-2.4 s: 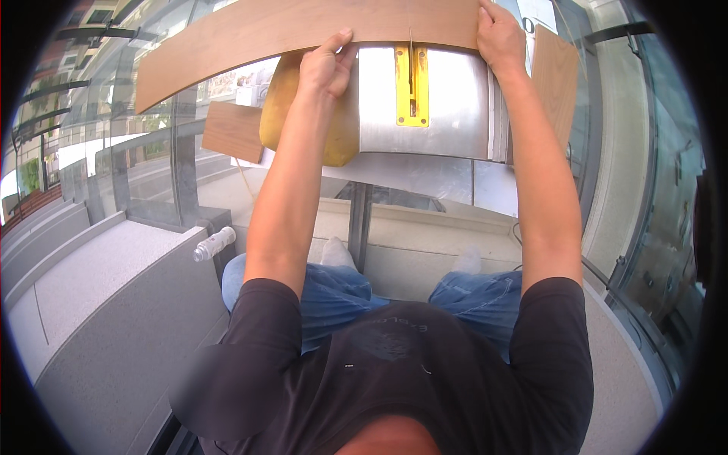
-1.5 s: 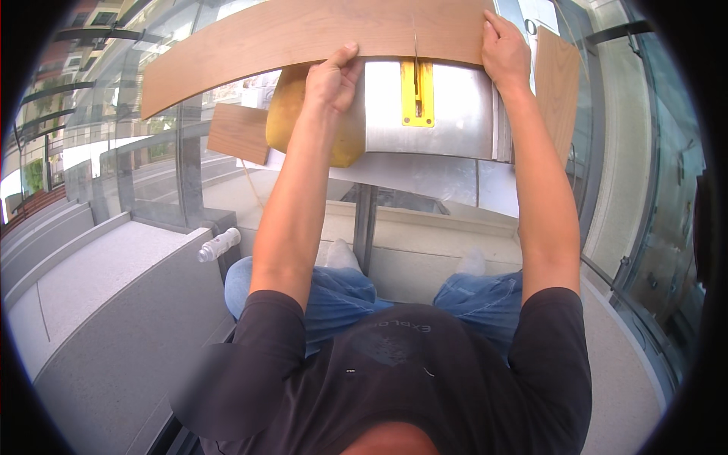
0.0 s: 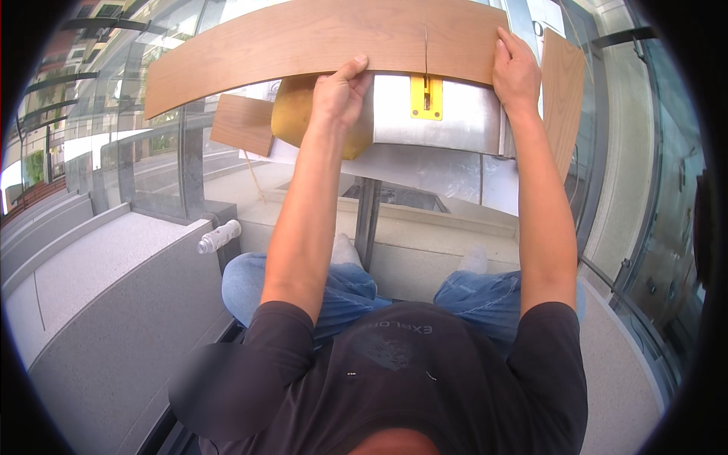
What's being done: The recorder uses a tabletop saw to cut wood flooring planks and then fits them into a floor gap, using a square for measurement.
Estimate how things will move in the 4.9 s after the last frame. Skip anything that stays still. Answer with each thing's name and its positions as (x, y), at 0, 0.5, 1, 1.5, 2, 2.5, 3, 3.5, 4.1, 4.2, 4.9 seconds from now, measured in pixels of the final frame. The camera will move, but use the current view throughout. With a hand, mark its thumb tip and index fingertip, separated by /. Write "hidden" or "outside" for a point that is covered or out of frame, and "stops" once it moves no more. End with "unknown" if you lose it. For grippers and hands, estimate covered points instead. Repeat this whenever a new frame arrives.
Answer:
long wood flooring plank: (290, 41) (292, 48) (292, 53) (292, 57) (290, 63) (293, 69) (289, 76) (292, 79) (272, 53) (244, 41) (97, 218)
small square wood offcut: hidden hidden hidden hidden hidden hidden (461, 74) (461, 78) (489, 77) (521, 73) (541, 121)
left hand: (362, 58)/(358, 54) (362, 68)/(356, 62) (360, 74)/(356, 68) (360, 80)/(357, 73) (361, 86)/(356, 79) (359, 93)/(357, 85) (361, 98)/(356, 90) (358, 104)/(353, 94) (306, 89)/(307, 78) (273, 80)/(275, 67) (201, 252)/(168, 229)
right hand: (502, 42)/(501, 30) (501, 50)/(500, 38) (501, 56)/(501, 44) (502, 60)/(501, 48) (503, 68)/(501, 54) (503, 73)/(502, 60) (503, 79)/(502, 66) (503, 82)/(501, 68) (523, 79)/(552, 83) (548, 79)/(548, 92) outside

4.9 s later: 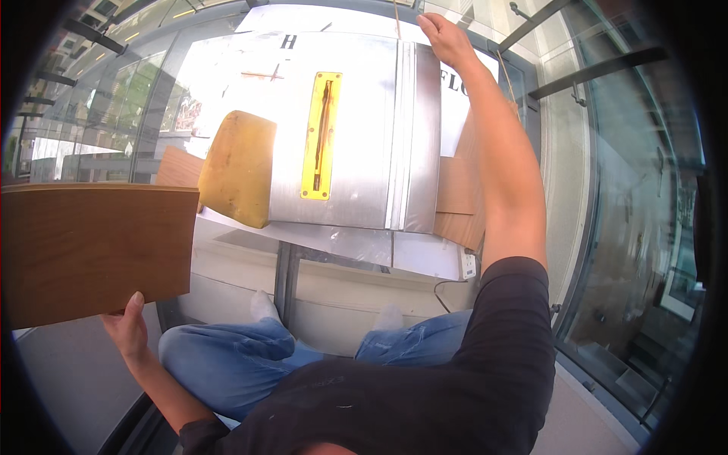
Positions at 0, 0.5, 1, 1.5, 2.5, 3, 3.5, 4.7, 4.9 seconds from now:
long wood flooring plank: (57, 253) (119, 127) (504, 210) (594, 235) hidden hidden hidden hidden hidden
short wood flooring plank: (179, 168) (179, 168) (179, 168) (194, 163) hidden hidden hidden hidden hidden
left hand: (133, 297)/(109, 273) (196, 304)/(190, 267) (181, 162)/(185, 169) (197, 176)/(185, 193) unknown
right hand: (420, 19)/(426, 21) outside (536, 267)/(520, 217) (568, 309)/(568, 260) unknown

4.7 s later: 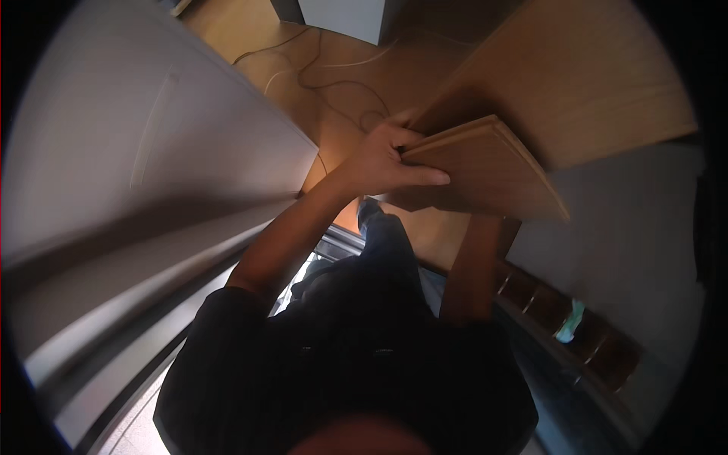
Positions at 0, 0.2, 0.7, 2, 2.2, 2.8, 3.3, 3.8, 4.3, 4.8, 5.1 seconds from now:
long wood flooring plank: (569, 80) outside outside (169, 56) (142, 63) (87, 121) (35, 180) (12, 231) (40, 308) (86, 321) (129, 339)
short wood flooring plank: (483, 173) (468, 52) outside (194, 46) (166, 47) (103, 99) (47, 155) (20, 206) (29, 271) (94, 290) (106, 262)
left hand: (441, 182)/(442, 157) (429, 61)/(426, 47) outside (194, 41)/(196, 54) (168, 39)/(171, 49) (99, 100)/(103, 107) (49, 154)/(50, 160) (22, 205)/(26, 210) (31, 268)/(37, 274) (86, 291)/(94, 285) (97, 268)/(100, 257)
right hand: (503, 178)/(489, 153) (516, 98)/(499, 78) (479, 80)/(480, 85) outside outside (124, 49)/(129, 46) (79, 112)/(83, 107) (34, 193)/(37, 200) (42, 264)/(47, 267) (80, 323)/(86, 318) (121, 341)/(125, 333)

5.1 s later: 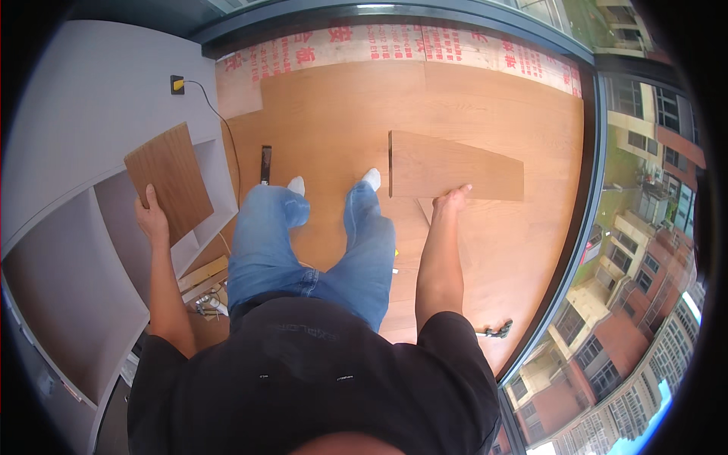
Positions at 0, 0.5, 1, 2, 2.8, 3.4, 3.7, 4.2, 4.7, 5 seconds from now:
long wood flooring plank: (457, 168) (422, 110) (425, 106) hidden hidden hidden hidden hidden hidden hidden
short wood flooring plank: (171, 182) (240, 128) (272, 117) (254, 99) (243, 103) (246, 104) (246, 103) (239, 105) (232, 100) (243, 82)
left hand: (151, 184)/(151, 189) (217, 121)/(216, 129) (259, 108)/(259, 114) (240, 115)/(239, 119) (227, 116)/(233, 120) (229, 115)/(237, 125) (228, 117)/(236, 126) (230, 116)/(237, 126) (223, 113)/(229, 118) (231, 93)/(237, 97)
right hand: (472, 188)/(457, 189) (437, 119)/(429, 123) (432, 113)/(429, 119) (262, 76)/(269, 76) (248, 89)/(249, 84) (249, 87)/(254, 82) (250, 86)/(253, 82) (253, 86)/(255, 84) (249, 82)/(251, 79) (252, 64)/(256, 63)

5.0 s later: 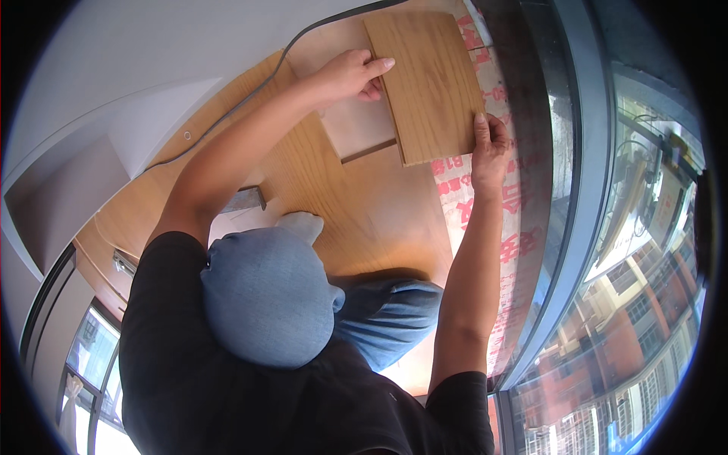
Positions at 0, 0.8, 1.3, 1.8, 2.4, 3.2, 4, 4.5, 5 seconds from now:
short wood flooring plank: (427, 85) (447, 82) (447, 89) (444, 93) (439, 93) (439, 92) (431, 86) (423, 84) (418, 85)
left hand: (390, 61)/(380, 71) (402, 49)/(380, 59) (450, 44)/(437, 26) (485, 52)/(483, 44) (479, 53)/(479, 43) (482, 46)/(476, 34) stops
right hand: (479, 114)/(479, 113) (481, 112)/(497, 109) (474, 108)/(495, 111) (475, 110)/(491, 114) (469, 114)/(483, 111) (477, 106)/(486, 110) (489, 99)/(496, 93) stops

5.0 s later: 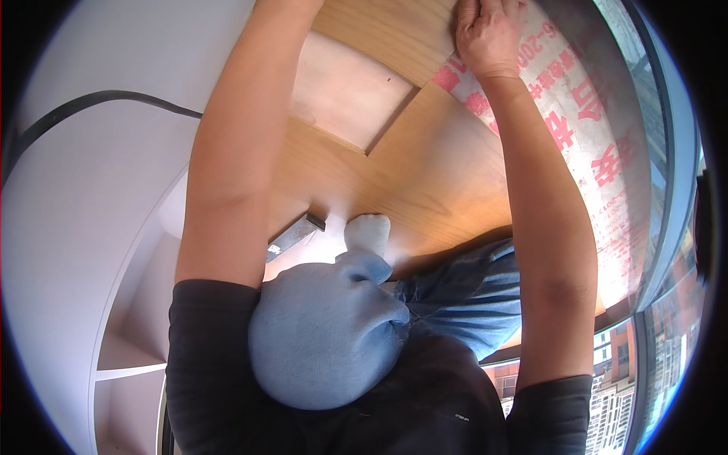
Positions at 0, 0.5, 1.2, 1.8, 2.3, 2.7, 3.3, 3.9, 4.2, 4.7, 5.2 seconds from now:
short wood flooring plank: (381, 25) (381, 23) (377, 24) (363, 16) (349, 23) (354, 21) (363, 20) (378, 17) (363, 18) (349, 11) outside
left hand: outside outside outside (287, 54)/(283, 48) (304, 28)/(298, 42) (307, 30)/(300, 42) (319, 37)/(300, 39) (316, 24)/(308, 36) (320, 26)/(313, 39) (320, 28)/(309, 40) (317, 40)/(301, 29)
right hand: outside (460, 2)/outside (455, 7)/outside (463, 0)/outside outside outside outside outside outside outside outside

